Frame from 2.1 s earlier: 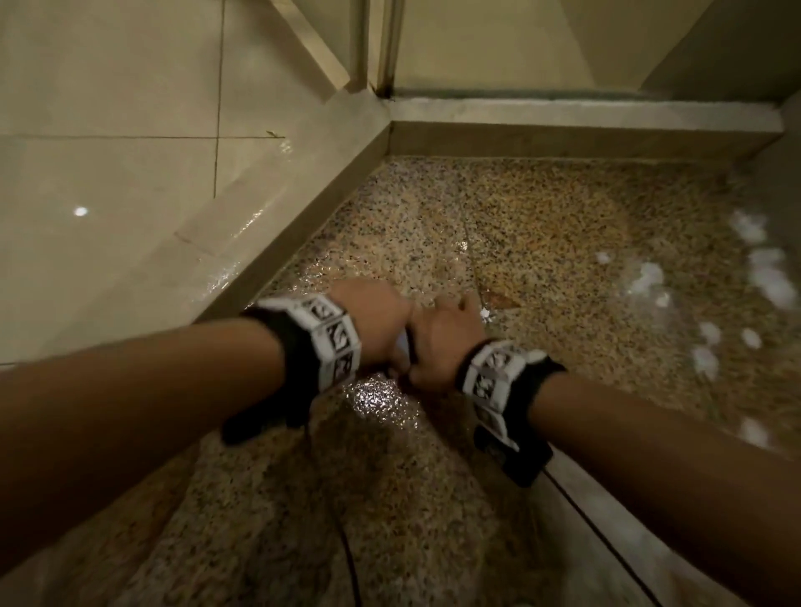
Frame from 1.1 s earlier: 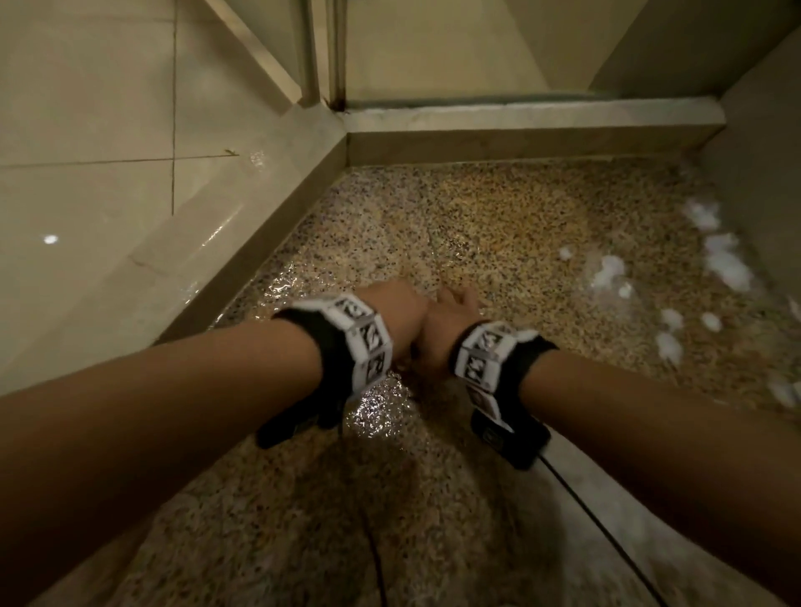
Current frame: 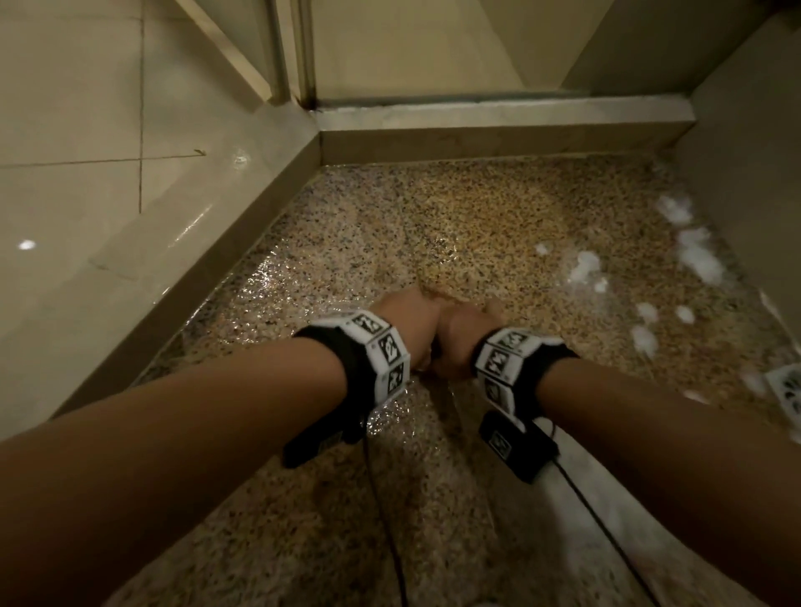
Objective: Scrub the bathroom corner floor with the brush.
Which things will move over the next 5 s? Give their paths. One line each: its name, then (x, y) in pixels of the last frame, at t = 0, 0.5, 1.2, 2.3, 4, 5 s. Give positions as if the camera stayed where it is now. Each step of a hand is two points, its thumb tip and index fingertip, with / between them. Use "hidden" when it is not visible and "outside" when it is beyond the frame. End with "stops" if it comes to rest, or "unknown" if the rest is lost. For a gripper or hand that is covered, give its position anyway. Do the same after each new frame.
blue-grey scrub brush: (434, 349) (403, 369) (328, 338) (248, 320) (358, 208) (409, 205)
left hand: (423, 342)/(422, 328) (394, 393)/(395, 367) (325, 334)/(316, 313) (255, 323)/(240, 296) (356, 184)/(356, 182) (404, 193)/(403, 179)
right hand: (414, 359)/(427, 321) (384, 384)/(396, 354) (312, 335)/(334, 307) (233, 319)/(265, 306) (343, 209)/(359, 207) (397, 212)/(399, 179)

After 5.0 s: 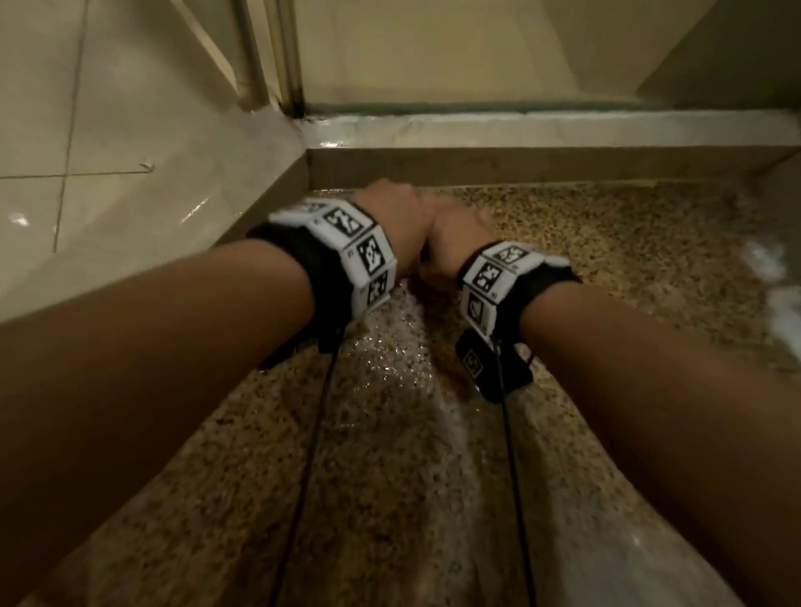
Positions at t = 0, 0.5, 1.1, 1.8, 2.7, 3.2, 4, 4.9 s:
blue-grey scrub brush: (425, 252) (426, 238) (395, 422) (398, 229) (351, 411) (182, 463) (222, 399) (352, 384)
left hand: (419, 240)/(419, 217) (422, 213)/(420, 196) (402, 450)/(385, 385) (391, 232)/(389, 206) (342, 420)/(342, 374) (199, 427)/(204, 402) (278, 273)/(294, 259) (241, 296)/(241, 309)
right hand: (408, 259)/(414, 211) (409, 239)/(418, 200) (366, 458)/(398, 397) (387, 242)/(406, 203) (315, 439)/(348, 379) (153, 473)/(217, 446) (181, 420)/(249, 377) (306, 392)/(371, 357)

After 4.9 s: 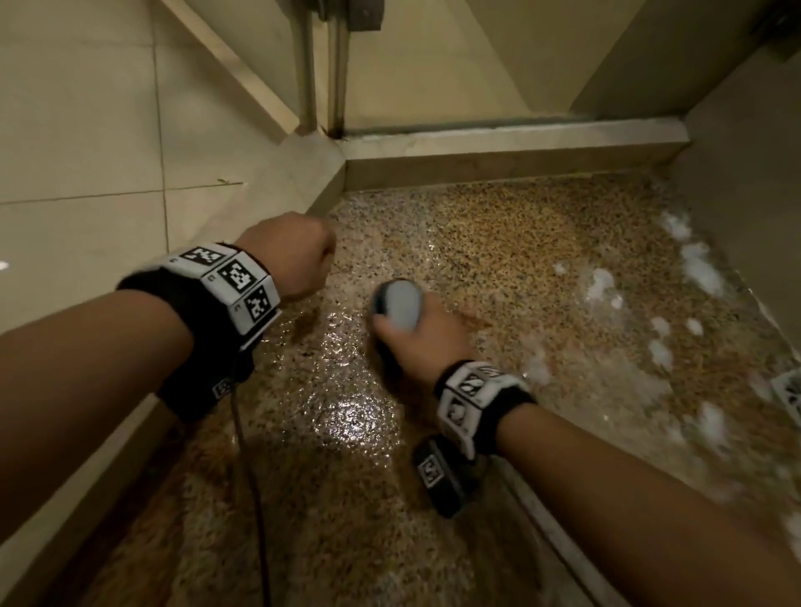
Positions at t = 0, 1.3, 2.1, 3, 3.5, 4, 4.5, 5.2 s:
blue-grey scrub brush: (400, 315) (327, 259) (524, 223) (486, 289) (507, 267) (604, 297) (558, 388) (595, 391)
left hand: (328, 253)/(325, 265) (347, 255)/(347, 253) (431, 211)/(444, 200) (434, 277)/(441, 274) (460, 268)/(450, 265) (595, 300)/(612, 276) (545, 394)/(549, 383) (591, 398)/(582, 378)
right hand: (373, 319)/(409, 300) (329, 264)/(337, 246) (504, 216)/(529, 220) (471, 295)/(491, 277) (494, 274)/(525, 250) (585, 298)/(602, 284) (538, 400)/(565, 400) (573, 387)/(588, 399)

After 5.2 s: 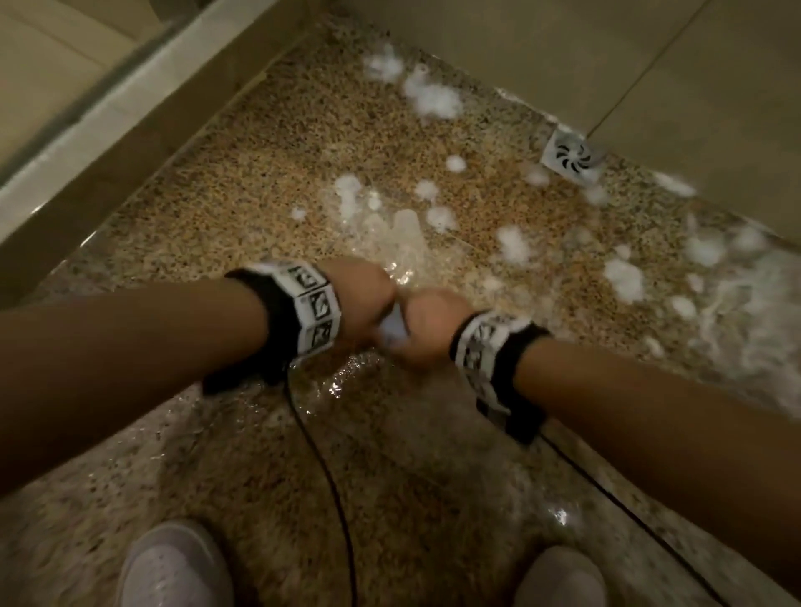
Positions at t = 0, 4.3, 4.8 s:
blue-grey scrub brush: (393, 324) (494, 287) (484, 267)
right hand: (371, 339)/(397, 331) (477, 310)/(502, 305) (469, 297)/(497, 286)

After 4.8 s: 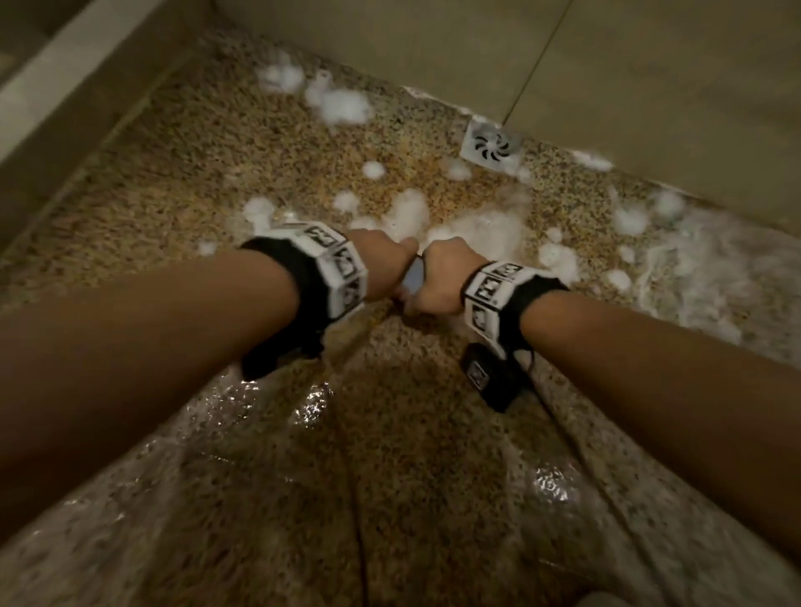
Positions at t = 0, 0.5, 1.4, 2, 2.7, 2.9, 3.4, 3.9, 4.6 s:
blue-grey scrub brush: (412, 275) (378, 293) (345, 349) (411, 292) (444, 301) (454, 309) (470, 393) (489, 217) (479, 344)
right hand: (402, 309)/(428, 294) (360, 319)/(389, 309) (342, 385)/(360, 359) (404, 314)/(414, 288) (432, 329)/(422, 280) (442, 338)/(436, 290) (470, 416)/(468, 390) (476, 238)/(495, 202) (465, 373)/(467, 333)

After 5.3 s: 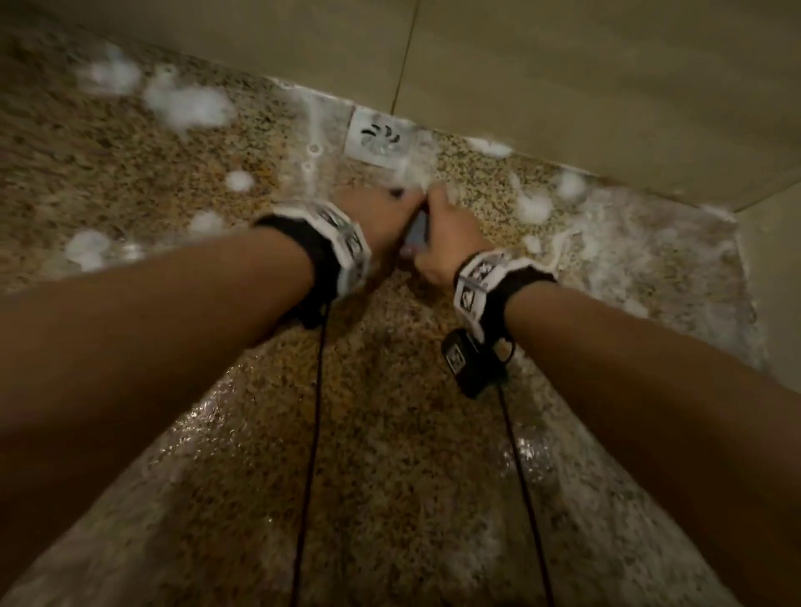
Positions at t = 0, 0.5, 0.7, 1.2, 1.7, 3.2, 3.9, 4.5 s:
blue-grey scrub brush: (417, 230) (297, 334) (220, 368) (255, 160) (244, 274) outside (76, 350) (124, 299)
left hand: (405, 240)/(413, 202) (284, 365)/(284, 309) (204, 397)/(202, 344) (186, 176)/(186, 127) (232, 301)/(221, 237) outside outside (3, 306)/outside
right hand: (404, 247)/(423, 200) (284, 363)/(298, 305) (202, 403)/(226, 346) (242, 186)/(272, 143) (206, 297)/(245, 260) outside (55, 386)/(62, 313) (95, 333)/(127, 269)

